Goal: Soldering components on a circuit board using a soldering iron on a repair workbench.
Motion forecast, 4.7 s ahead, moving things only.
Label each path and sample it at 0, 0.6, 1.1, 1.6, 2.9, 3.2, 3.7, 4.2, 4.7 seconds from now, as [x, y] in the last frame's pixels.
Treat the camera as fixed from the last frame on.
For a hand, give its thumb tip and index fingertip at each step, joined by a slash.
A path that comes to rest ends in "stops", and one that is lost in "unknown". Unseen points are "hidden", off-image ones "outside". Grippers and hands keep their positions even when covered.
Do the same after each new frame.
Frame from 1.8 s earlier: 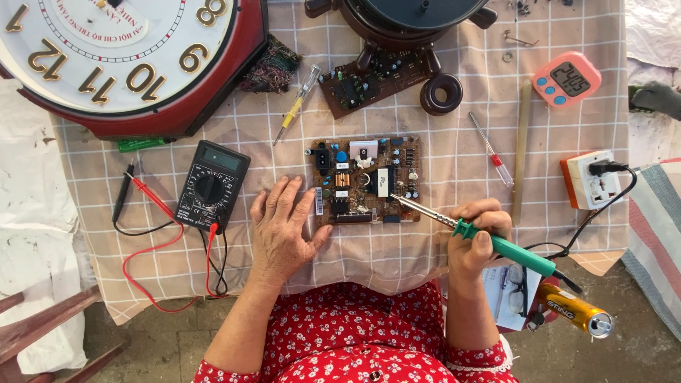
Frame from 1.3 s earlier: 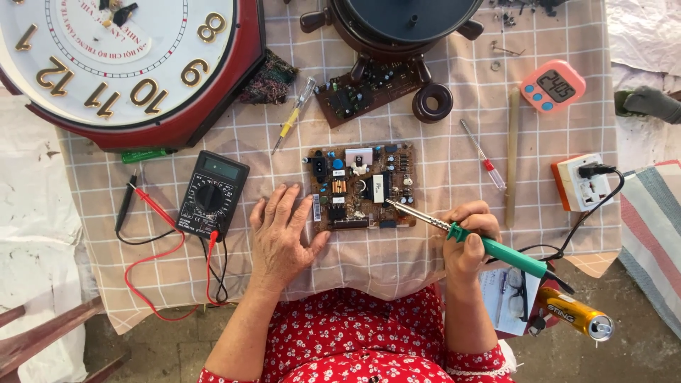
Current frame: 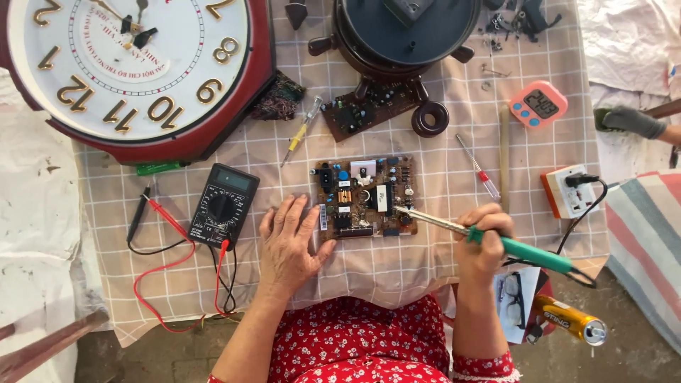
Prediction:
green-handled soldering iron: [482, 237] [458, 175] [462, 175] [460, 171] [492, 168] [486, 166] [486, 164] [483, 170] [483, 170]
right hand: [492, 232]/[479, 231] [461, 163]/[452, 168] [467, 163]/[457, 170] [465, 158]/[455, 165] [493, 156]/[485, 162] [487, 155]/[479, 160] stops

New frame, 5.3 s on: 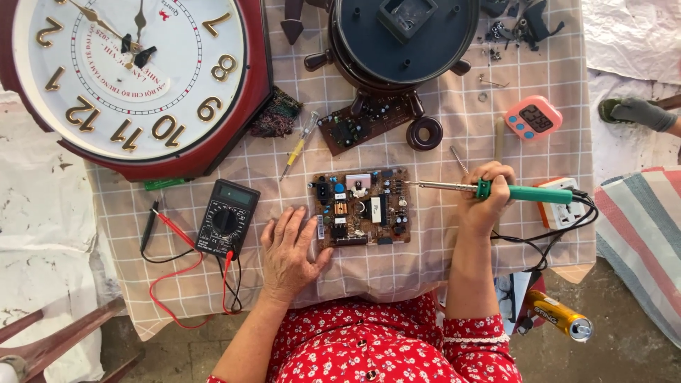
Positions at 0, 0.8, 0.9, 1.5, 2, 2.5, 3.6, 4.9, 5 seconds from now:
green-handled soldering iron: [490, 190] [479, 185] [478, 184] [476, 179] [480, 180] [473, 178] [471, 185] stops
brown circuit board with white and blue components: [362, 207] [362, 207] [362, 207] [356, 192] stops
left hand: [332, 247]/[315, 218] [326, 226]/[307, 200] [330, 210]/[316, 183] [323, 184]/[316, 163] [317, 202]/[309, 182] [327, 234]/[312, 209] stops
right hand: [503, 175]/[489, 182] [486, 169]/[476, 178] [484, 169]/[474, 176] [484, 164]/[474, 171] [492, 166]/[480, 171] [480, 163]/[470, 168] [472, 172]/[463, 177] stops

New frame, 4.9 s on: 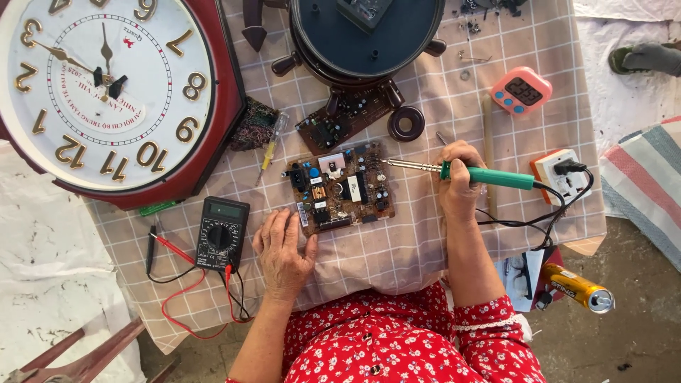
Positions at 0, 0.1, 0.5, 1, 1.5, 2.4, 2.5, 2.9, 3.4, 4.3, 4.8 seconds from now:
left hand: [317, 235]/[297, 215] [316, 236]/[298, 215] [316, 235]/[298, 215] [316, 235]/[298, 215] [317, 234]/[298, 214] [375, 166]/[372, 153] [375, 167]/[372, 155] [376, 167]/[372, 153] [313, 237]/[298, 216] [311, 236]/[299, 220] [311, 239]/[299, 222]
right hand: [456, 158]/[448, 163] [456, 158]/[448, 163] [464, 159]/[455, 164] [458, 156]/[448, 161] [454, 155]/[446, 160] [455, 149]/[448, 156] [453, 150]/[447, 156] [454, 150]/[447, 156] [470, 152]/[460, 160] [464, 144]/[455, 153] [461, 142]/[453, 151]

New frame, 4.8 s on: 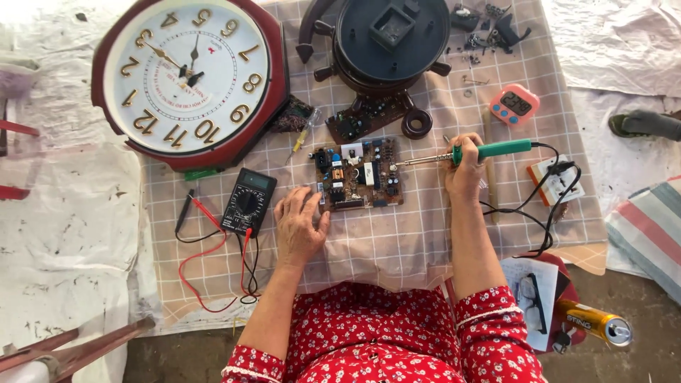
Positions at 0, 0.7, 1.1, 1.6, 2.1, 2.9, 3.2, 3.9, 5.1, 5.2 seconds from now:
left hand: [328, 213]/[320, 195] [334, 211]/[327, 192] [327, 164]/[319, 139] [327, 166]/[321, 147] [329, 165]/[323, 146] [328, 165]/[323, 145] [328, 165]/[323, 146] [329, 163]/[322, 143] stops

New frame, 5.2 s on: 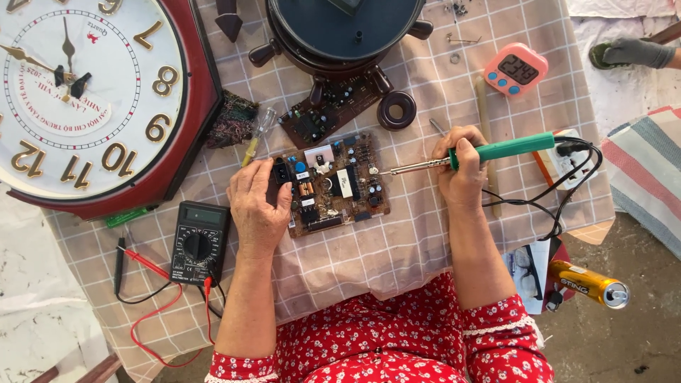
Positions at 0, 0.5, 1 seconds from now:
right hand: [463, 139]/[453, 150] [457, 141]/[446, 152] [446, 141]/[440, 152]

